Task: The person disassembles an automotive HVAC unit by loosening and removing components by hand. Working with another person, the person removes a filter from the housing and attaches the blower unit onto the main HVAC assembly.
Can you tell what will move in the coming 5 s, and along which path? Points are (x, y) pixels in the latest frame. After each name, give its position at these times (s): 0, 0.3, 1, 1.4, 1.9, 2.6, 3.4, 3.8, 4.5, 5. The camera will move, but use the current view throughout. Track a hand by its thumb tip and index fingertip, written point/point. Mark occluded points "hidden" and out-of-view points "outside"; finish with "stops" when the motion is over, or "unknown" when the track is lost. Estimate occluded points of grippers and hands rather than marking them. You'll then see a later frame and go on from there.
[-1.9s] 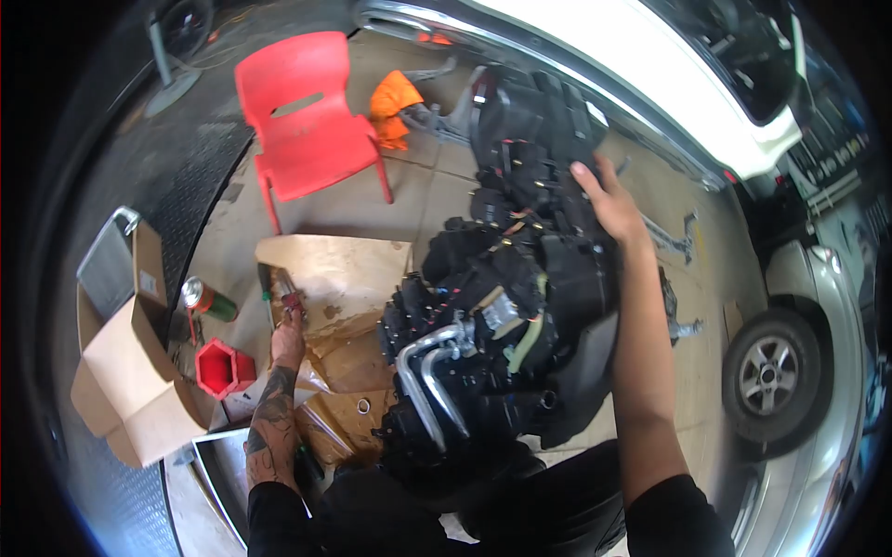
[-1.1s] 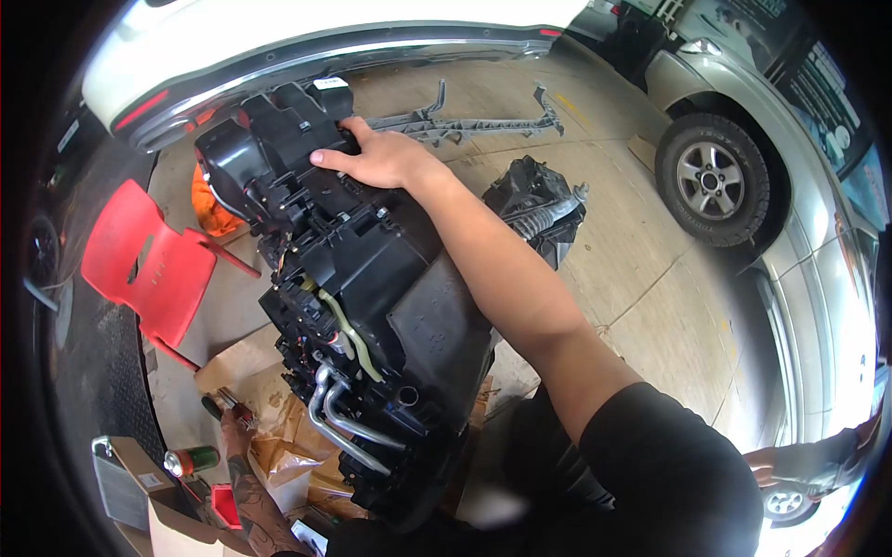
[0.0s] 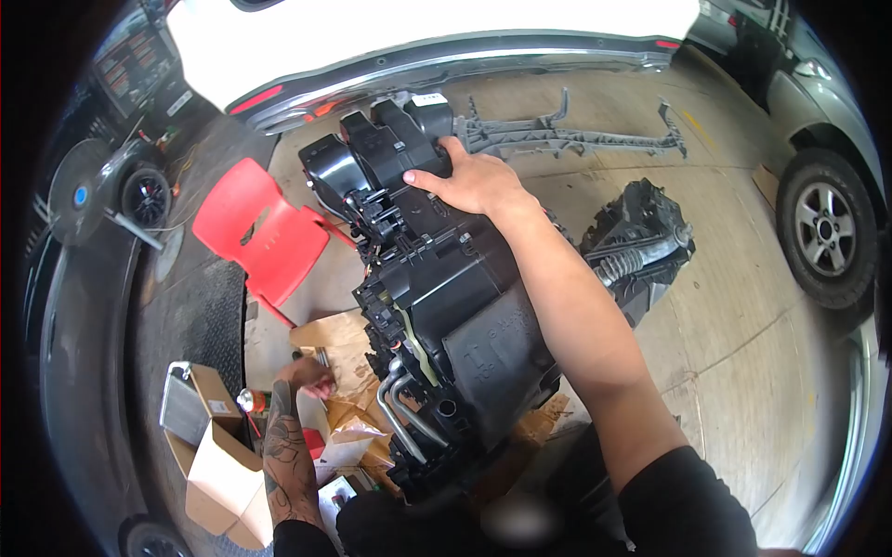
black HVAC housing with metal pipes: (439, 285) (440, 276) (439, 286) (439, 290) (447, 287) (449, 287) (447, 295) (447, 293) (446, 289) (429, 310)
left hand: (328, 377)/(327, 381) (334, 209)/(337, 216) (367, 203)/(382, 228) (351, 214)/(374, 218) (357, 232)/(370, 225) (335, 218)/(358, 222) (383, 239)/(383, 220) (384, 241)/(380, 223) (386, 234)/(382, 221) (384, 232)/(361, 223)
right hand: (406, 179)/(450, 145) (407, 180)/(448, 141) (425, 162)/(455, 145) (428, 174)/(463, 153) (443, 171)/(469, 162) (449, 174)/(472, 170) (445, 177)/(471, 173) (448, 173)/(473, 172) (446, 187)/(471, 179) (454, 378)/(439, 331)

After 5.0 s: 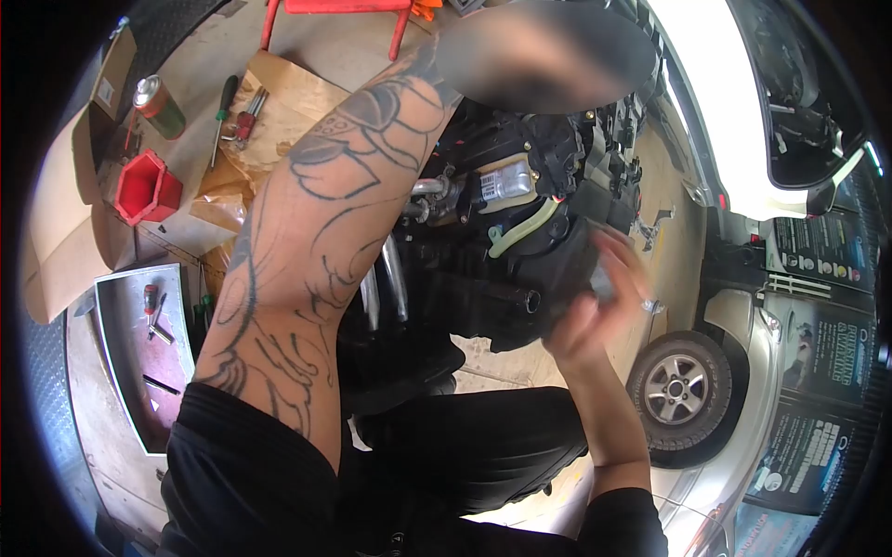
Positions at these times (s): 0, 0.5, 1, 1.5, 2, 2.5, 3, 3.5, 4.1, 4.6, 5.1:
black HVAC housing with metal pipes: (530, 181) (526, 177) (512, 191) (523, 197) (513, 231) (514, 242) (522, 206) (512, 203) (503, 216) (496, 225) (489, 253)
left hand: (630, 114)/(554, 54) (608, 97)/(542, 59) (611, 100)/(503, 48) (612, 99)/(558, 81) (611, 97)/(576, 101) (611, 96)/(570, 99) (610, 100)/(568, 97) (563, 88)/(524, 104) (557, 120)/(506, 126) (570, 144)/(519, 135) unknown
right hand: (610, 294)/(624, 241) (601, 297)/(634, 258) (519, 336)/(566, 301) (587, 316)/(629, 265) (614, 228)/(629, 202) (611, 230)/(630, 201) outside/(672, 536) outside/(622, 555) outside/(611, 551) outside/(614, 539) unknown

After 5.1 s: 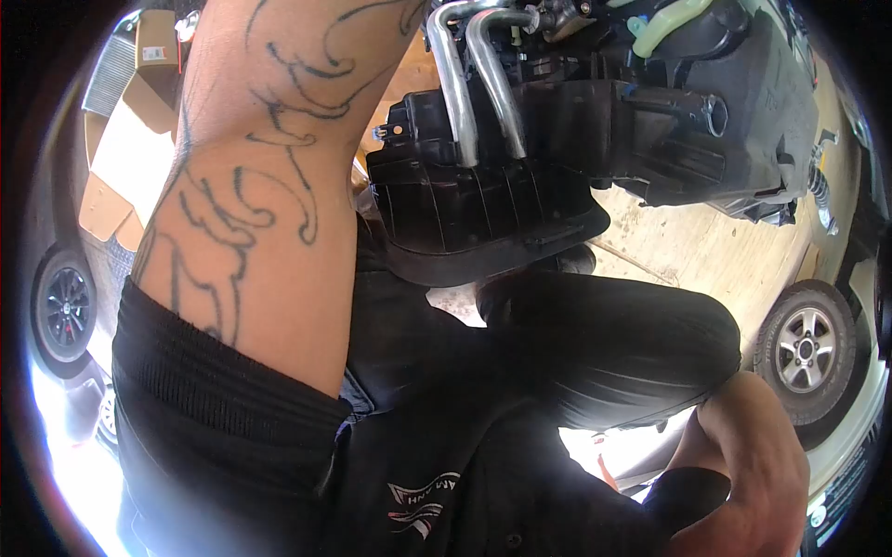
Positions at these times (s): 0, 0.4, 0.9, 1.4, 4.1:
black HVAC housing with metal pipes: (635, 67) (631, 102) (641, 38) (648, 1) (741, 66)

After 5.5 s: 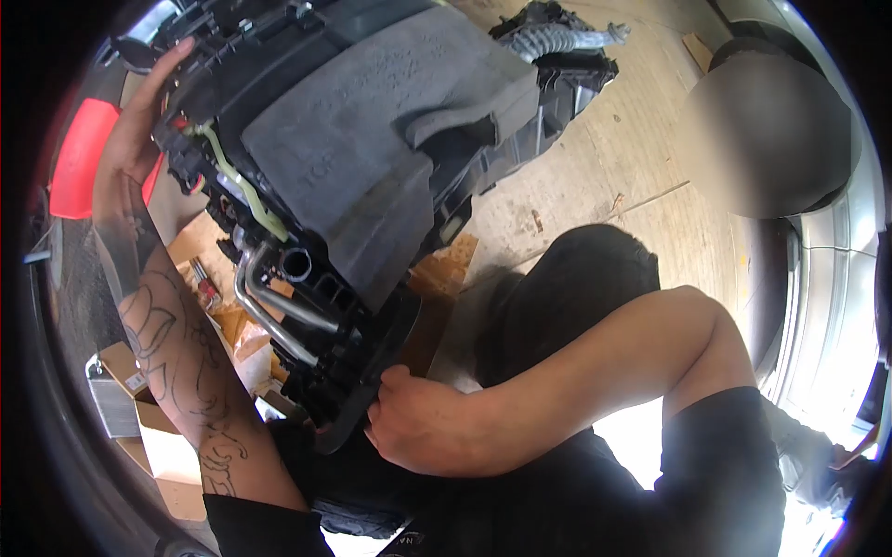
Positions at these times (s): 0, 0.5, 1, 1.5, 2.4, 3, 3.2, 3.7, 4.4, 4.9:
black HVAC housing with metal pipes: (321, 132) (307, 107) (298, 117) (297, 111) (300, 102) (272, 84) (295, 66) (290, 69) (312, 70) (313, 69)
left hand: (181, 49)/(201, 53) (188, 44)/(197, 66) (189, 43)/(195, 71) (191, 43)/(202, 59) (188, 41)/(199, 63) (182, 45)/(191, 67) (179, 54)/(194, 59) (184, 56)/(194, 60) (184, 48)/(200, 60) (185, 45)/(200, 57)
right hand: (408, 434)/(396, 417) (406, 431)/(388, 416) (463, 151)/(459, 122) (455, 150)/(433, 109) (466, 133)/(437, 21) (431, 250)/(331, 134) (432, 261)/(335, 136) (426, 253)/(324, 129) (408, 262)/(315, 129) (404, 270)/(320, 134)

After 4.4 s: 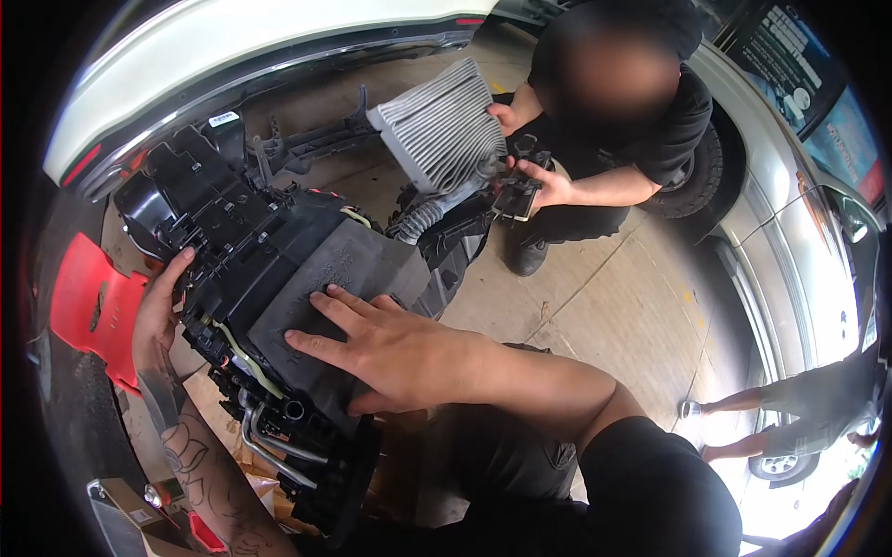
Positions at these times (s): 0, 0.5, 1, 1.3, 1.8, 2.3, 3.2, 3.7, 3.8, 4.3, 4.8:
black HVAC housing with metal pipes: (279, 285) (280, 286) (279, 286) (279, 286) (279, 284) (271, 281) (272, 288) (260, 294) (261, 295) (259, 294) (262, 286)
gray ribbed drain hose: (439, 206) (439, 206) (439, 206) (439, 206) (439, 206) (439, 206) (436, 211) (348, 246) (346, 253) stops

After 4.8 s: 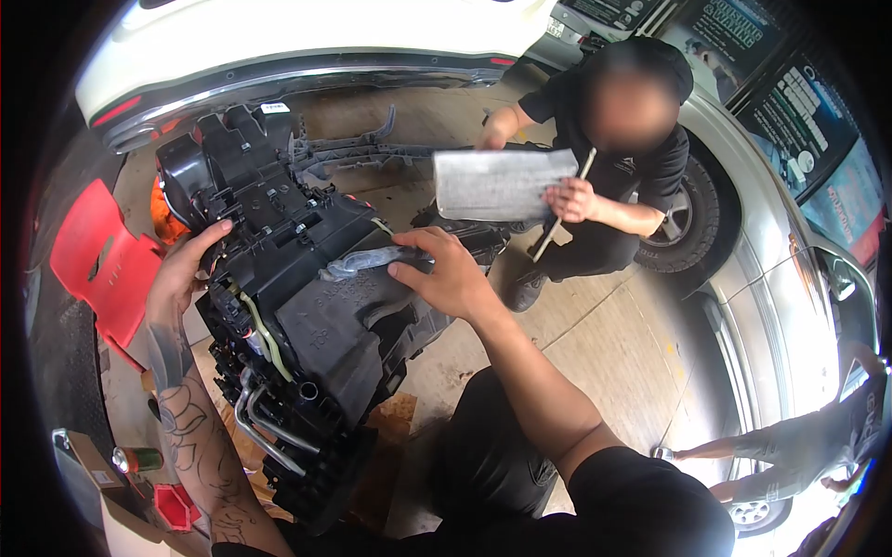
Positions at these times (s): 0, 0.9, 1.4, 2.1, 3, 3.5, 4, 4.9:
gray ribbed drain hose: (374, 259) (374, 259) (374, 260) (383, 261) (378, 263) (380, 262) (387, 272) (378, 274)
right hand: (396, 269)/(402, 240) (394, 273)/(402, 242) (393, 276)/(401, 243) (393, 282)/(400, 244) (392, 285)/(400, 247) (389, 285)/(399, 244) (382, 306)/(388, 252) (381, 312)/(385, 253)

